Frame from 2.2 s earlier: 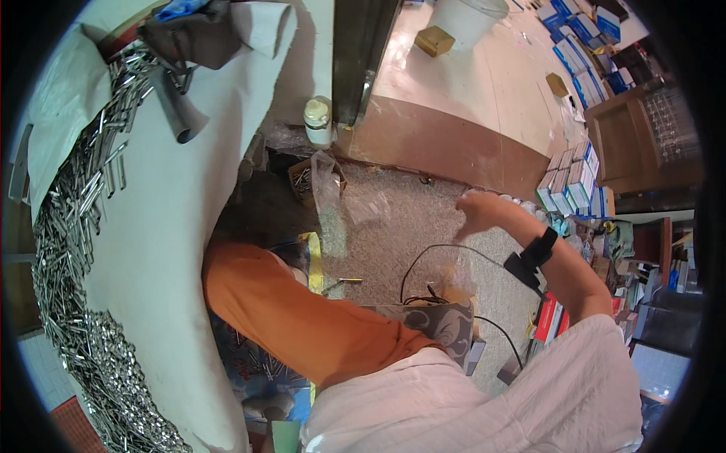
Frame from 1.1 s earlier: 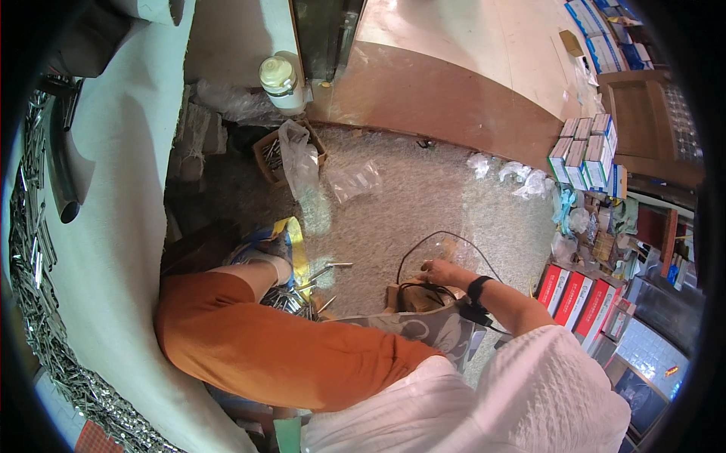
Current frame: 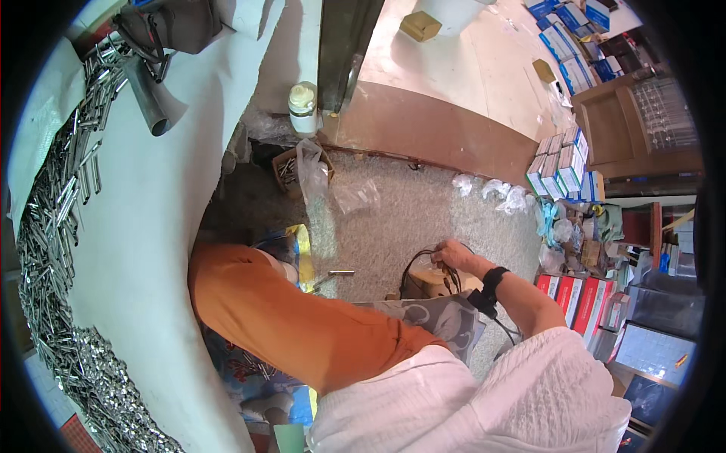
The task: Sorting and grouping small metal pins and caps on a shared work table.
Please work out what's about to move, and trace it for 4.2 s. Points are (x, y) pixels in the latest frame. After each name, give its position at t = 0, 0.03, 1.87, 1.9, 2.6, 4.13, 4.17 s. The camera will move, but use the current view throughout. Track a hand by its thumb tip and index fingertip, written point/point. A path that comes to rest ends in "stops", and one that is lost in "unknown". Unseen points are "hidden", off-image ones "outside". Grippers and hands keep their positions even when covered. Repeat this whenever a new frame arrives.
grey metal scoop: (144, 96) (144, 96) (144, 96) (144, 96) (132, 73) (137, 92) (137, 92)
pile of small metal caps: (108, 385) (108, 385) (108, 385) (108, 385) (108, 385) (138, 424) (137, 421)
left hand: outside outside outside outside outside outside/(218, 449) outside/(218, 449)

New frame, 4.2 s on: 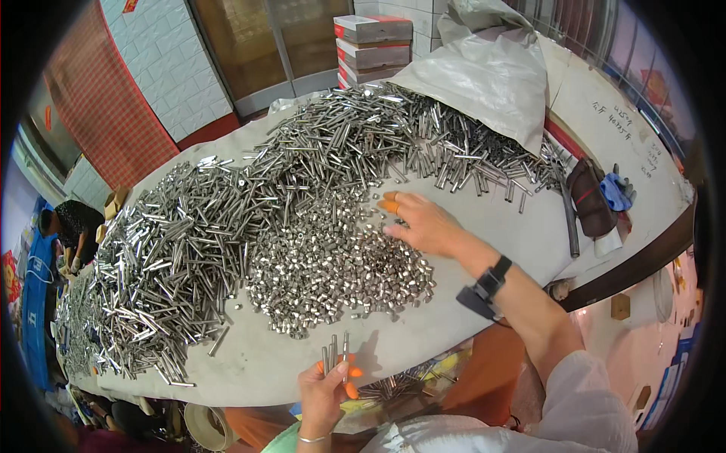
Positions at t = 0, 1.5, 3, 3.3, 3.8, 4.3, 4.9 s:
pile of small metal caps: (335, 265) (329, 282) (336, 286) (331, 287) (335, 289) (320, 296) (329, 291)
right hand: (388, 232)/(385, 204) (322, 272)/(321, 252) (332, 241)/(326, 219) (322, 262)/(316, 242) (286, 294)/(278, 265) (295, 253)/(295, 227) (343, 239)/(342, 216)

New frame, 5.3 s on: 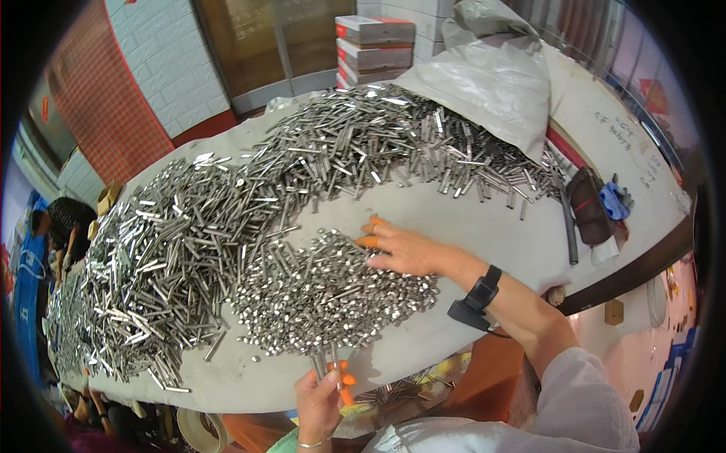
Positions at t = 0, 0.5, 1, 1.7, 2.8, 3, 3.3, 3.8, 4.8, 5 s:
grey metal scoop: (568, 224) (568, 224) (568, 220) (442, 169) (369, 159) (346, 172) (366, 224) (325, 175) (405, 165) (434, 207)
heap of long metal pins: (340, 142) (340, 142) (340, 142) (340, 142) (345, 157) (340, 157) (341, 170) (339, 165) (338, 175) (337, 173)
right hand: (370, 264)/(361, 240) (394, 292)/(391, 252) (567, 236)/(569, 229) (442, 186)/(443, 178) (381, 179)/(381, 147) (363, 198)/(360, 178) (395, 249)/(381, 203) (343, 196)/(339, 173) (422, 189)/(416, 159) (451, 232)/(440, 197)

